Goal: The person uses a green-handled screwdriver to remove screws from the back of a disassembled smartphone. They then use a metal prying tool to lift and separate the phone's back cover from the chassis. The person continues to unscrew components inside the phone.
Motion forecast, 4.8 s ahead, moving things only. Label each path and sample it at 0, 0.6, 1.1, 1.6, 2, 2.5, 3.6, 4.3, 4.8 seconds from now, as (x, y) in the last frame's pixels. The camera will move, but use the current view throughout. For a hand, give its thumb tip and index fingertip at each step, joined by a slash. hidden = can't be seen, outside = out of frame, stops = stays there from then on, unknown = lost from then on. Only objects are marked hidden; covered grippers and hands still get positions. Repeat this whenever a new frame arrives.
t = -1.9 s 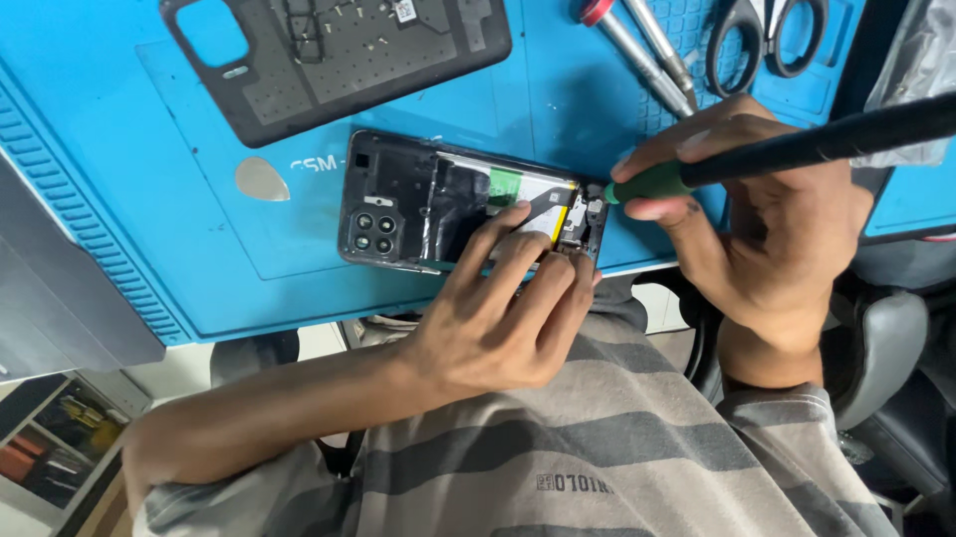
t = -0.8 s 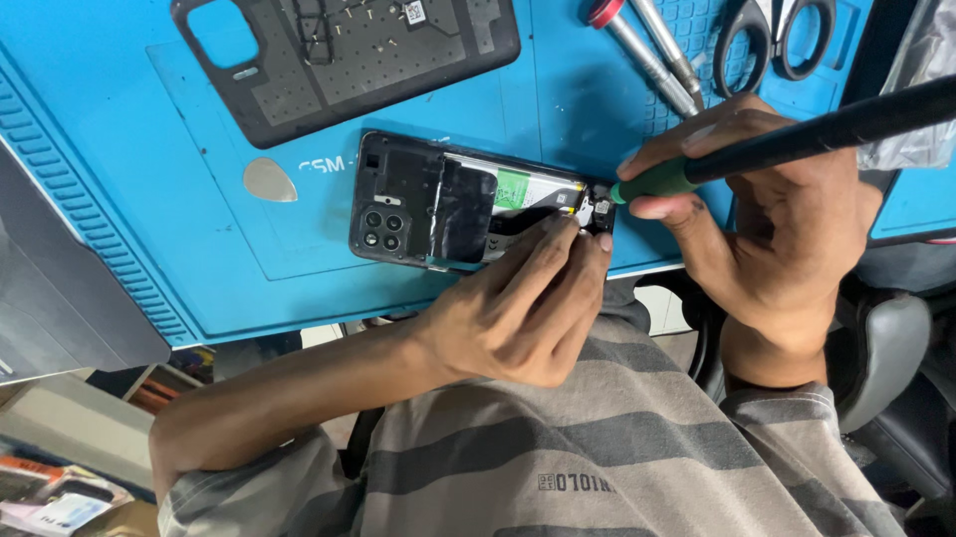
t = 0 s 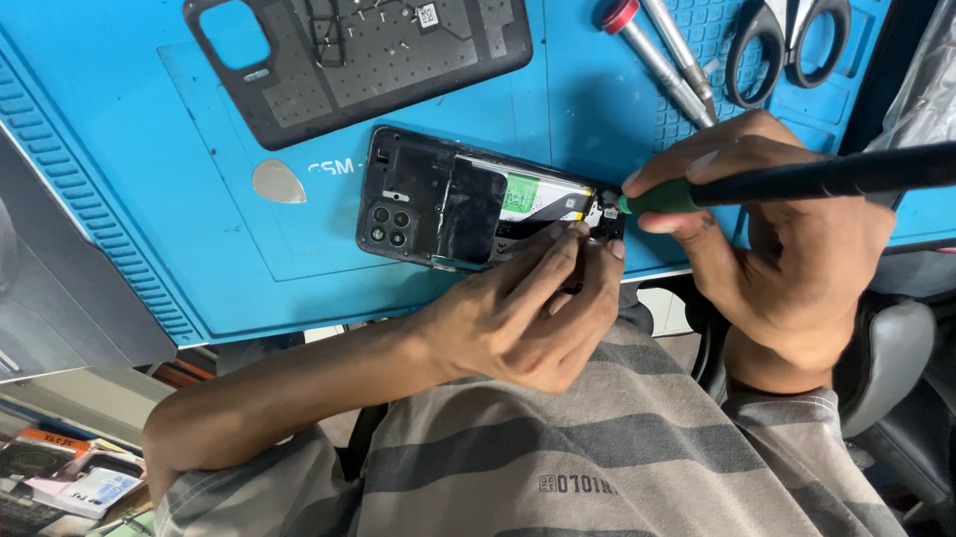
green and black pen-shaped tool: (780, 182) (782, 180) (783, 192) (789, 185) (795, 194) (795, 199) (791, 196) (800, 190) (788, 167)
opened black smartphone: (488, 207) (490, 208) (486, 196) (494, 205) (498, 204) (498, 210) (502, 237) (497, 204) (497, 213)
left hand: (598, 277)/(592, 247) (602, 287)/(597, 252) (568, 283)/(553, 254) (550, 264)/(554, 233) (531, 237)/(561, 126) (509, 232)/(561, 146) (528, 252)/(546, 173) (474, 220)/(528, 140) (486, 246)/(519, 164)
right hand: (646, 202)/(701, 152) (642, 201)/(697, 155) (654, 198)/(708, 158) (661, 198)/(715, 151) (659, 196)/(718, 155) (651, 202)/(713, 164) (639, 203)/(684, 158) (644, 195)/(698, 153) (628, 193)/(678, 143)

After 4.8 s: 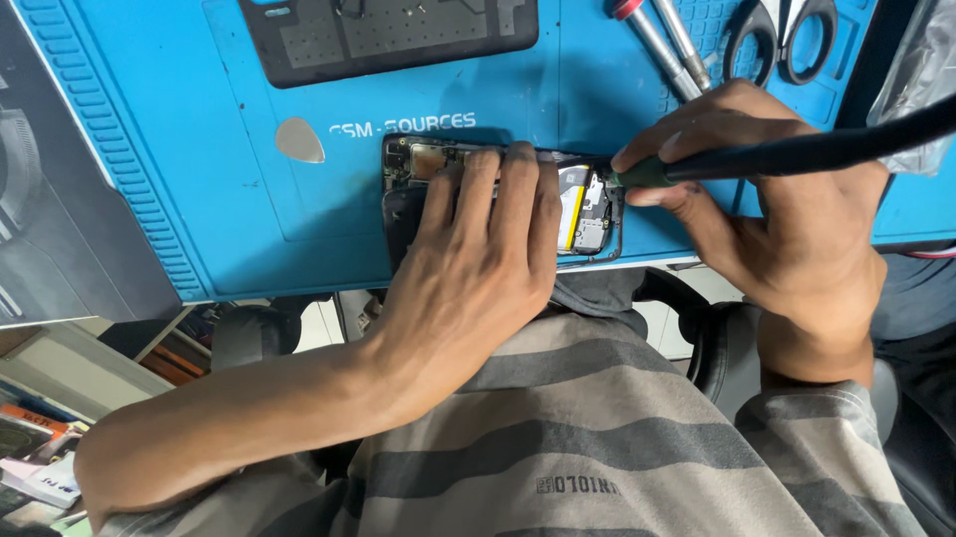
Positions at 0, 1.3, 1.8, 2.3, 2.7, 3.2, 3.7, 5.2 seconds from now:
green and black pen-shaped tool: (771, 157) (782, 142) (788, 149) (766, 156) (761, 162) (755, 167) (754, 171) (758, 194)
opened black smartphone: (503, 206) (503, 198) (506, 203) (467, 178) (465, 180) (468, 185) (471, 178) (484, 165)
left hand: (492, 238)/(527, 159) (598, 266)/(541, 163) (598, 263)/(547, 159) (546, 279)/(535, 148) (547, 283)/(543, 151) (554, 286)/(540, 150) (551, 271)/(555, 155) (528, 254)/(550, 138)
right hand: (627, 183)/(672, 133) (635, 183)/(670, 130) (629, 191)/(674, 136) (609, 187)/(659, 143) (604, 195)/(653, 151) (604, 205)/(638, 167) (605, 200)/(645, 152) (628, 198)/(664, 151)

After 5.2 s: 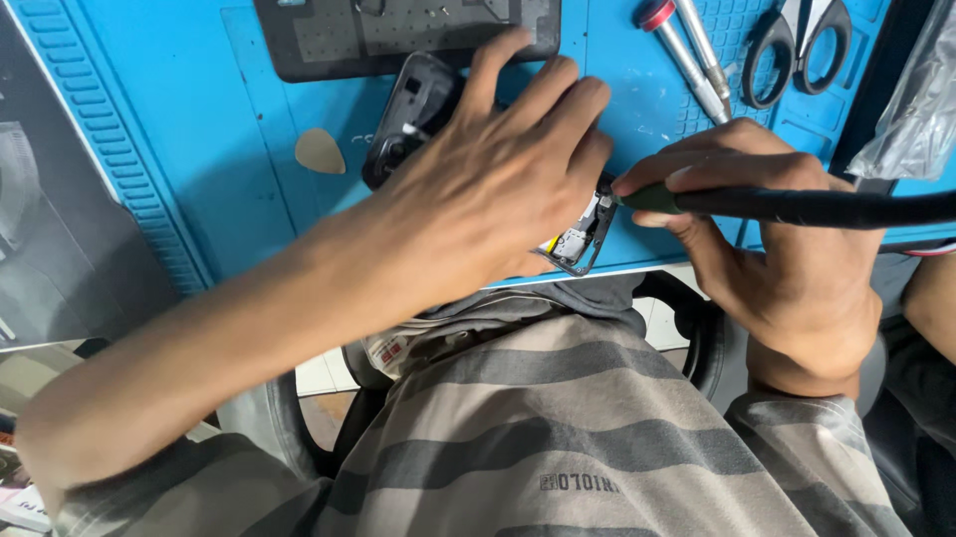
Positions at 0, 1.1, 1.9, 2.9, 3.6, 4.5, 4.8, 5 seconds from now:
opened black smartphone: (493, 172) (494, 174) (496, 209) (493, 206) (493, 209) (502, 230) (496, 223) (504, 233)
left hand: (533, 261)/(561, 147) (550, 274)/(576, 130) (589, 279)/(542, 169) (577, 282)/(551, 149) (575, 281)/(556, 146) (599, 284)/(557, 175) (593, 277)/(552, 158) (607, 276)/(548, 184)

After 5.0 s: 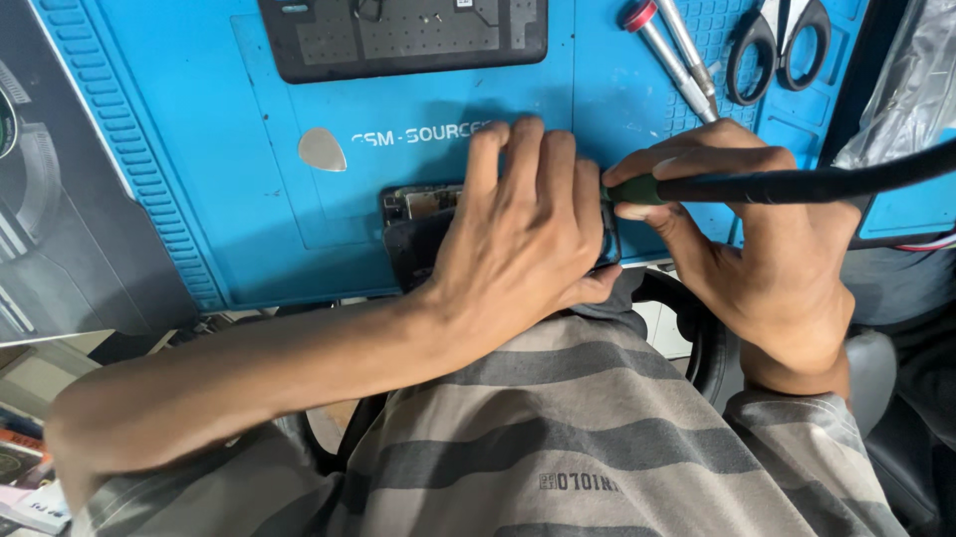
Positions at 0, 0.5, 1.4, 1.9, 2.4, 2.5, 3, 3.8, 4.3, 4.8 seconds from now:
green and black pen-shaped tool: (768, 186) (776, 198) (772, 205) (777, 204) (773, 209) (775, 210) (773, 216) (773, 203) (774, 181) (775, 195)
left hand: (603, 273)/(542, 184) (601, 282)/(553, 161) (556, 286)/(553, 174) (569, 285)/(547, 178) (563, 284)/(552, 172) (563, 289)/(551, 175) (568, 292)/(550, 178) (562, 287)/(557, 178) (565, 285)/(559, 176) (575, 289)/(560, 185)
right hand: (625, 193)/(673, 159) (631, 198)/(678, 166) (632, 202)/(673, 170) (628, 205)/(677, 164) (634, 207)/(671, 169) (634, 210)/(674, 169) (633, 215)/(671, 170) (617, 208)/(688, 167) (634, 200)/(680, 152) (632, 205)/(678, 158)

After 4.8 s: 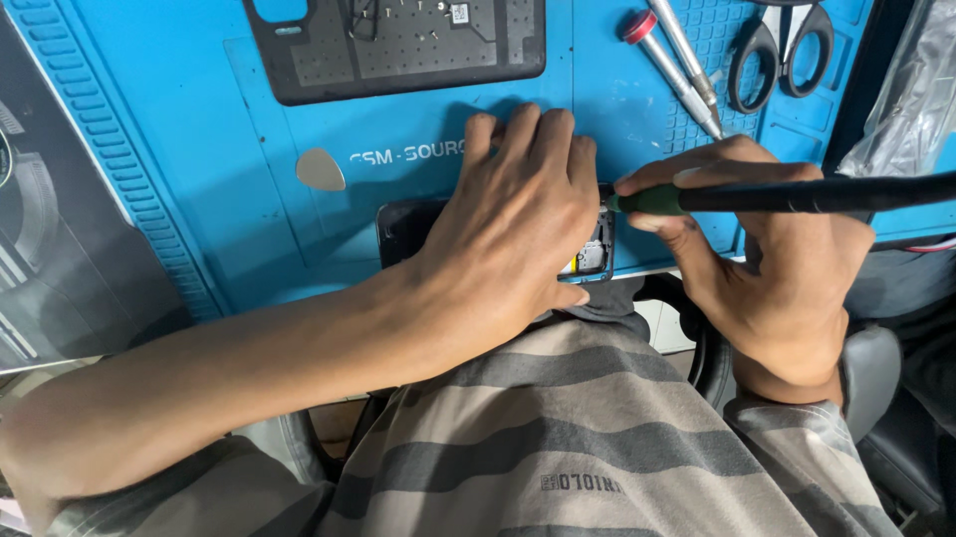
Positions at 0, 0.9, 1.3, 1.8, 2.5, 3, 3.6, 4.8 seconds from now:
green and black pen-shaped tool: (780, 197) (785, 198) (776, 249) (778, 251) (772, 255) (769, 256) (760, 266) (772, 222)
left hand: (576, 290)/(560, 186) (549, 205)/(555, 191) (535, 218)/(553, 192) (556, 207)/(553, 197) (558, 212)/(553, 199) (567, 211)/(560, 193) (557, 212)/(560, 184) (544, 216)/(560, 177)
right hand: (634, 207)/(681, 160) (640, 208)/(727, 184) (654, 232)/(745, 220) (660, 232)/(771, 206) (649, 235)/(770, 210) (651, 228)/(737, 210) (628, 243)/(692, 208) (641, 215)/(718, 185)

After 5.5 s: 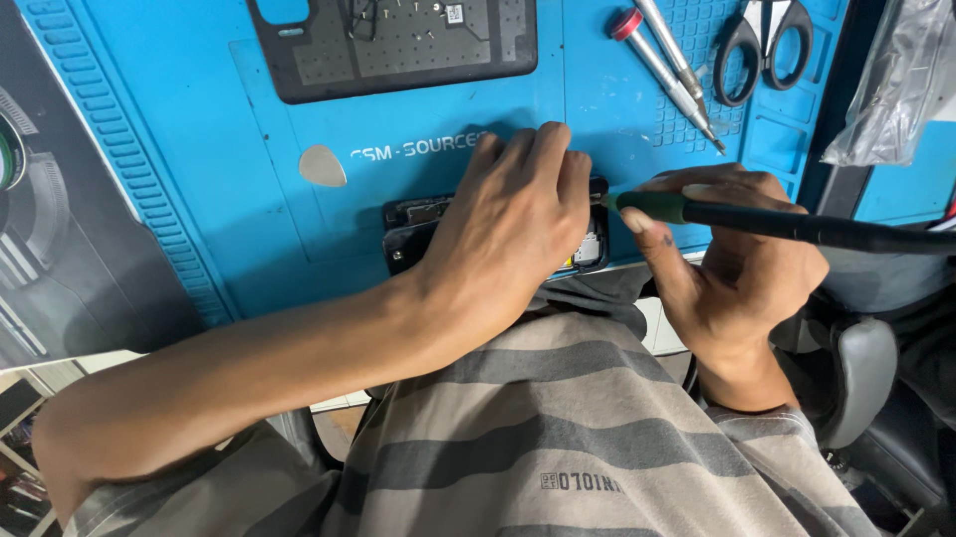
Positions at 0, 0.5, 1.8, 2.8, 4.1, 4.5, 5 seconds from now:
green and black pen-shaped tool: (771, 222) (781, 233) (782, 236) (776, 235) (769, 199) (747, 147) (741, 125)
opened black smartphone: (496, 239) (498, 242) (499, 244) (495, 247) (504, 241) (514, 234) (564, 226)
left hand: (542, 212)/(558, 183) (544, 214)/(564, 182) (549, 208)/(553, 199) (550, 211)/(554, 196) (551, 206)/(558, 182) (551, 210)/(560, 185) (610, 202)/(613, 190)
right hand: (629, 208)/(683, 182) (631, 215)/(691, 189) (630, 218)/(702, 193) (628, 218)/(700, 192) (637, 211)/(695, 182) (640, 195)/(702, 170) (649, 146)/(678, 96)

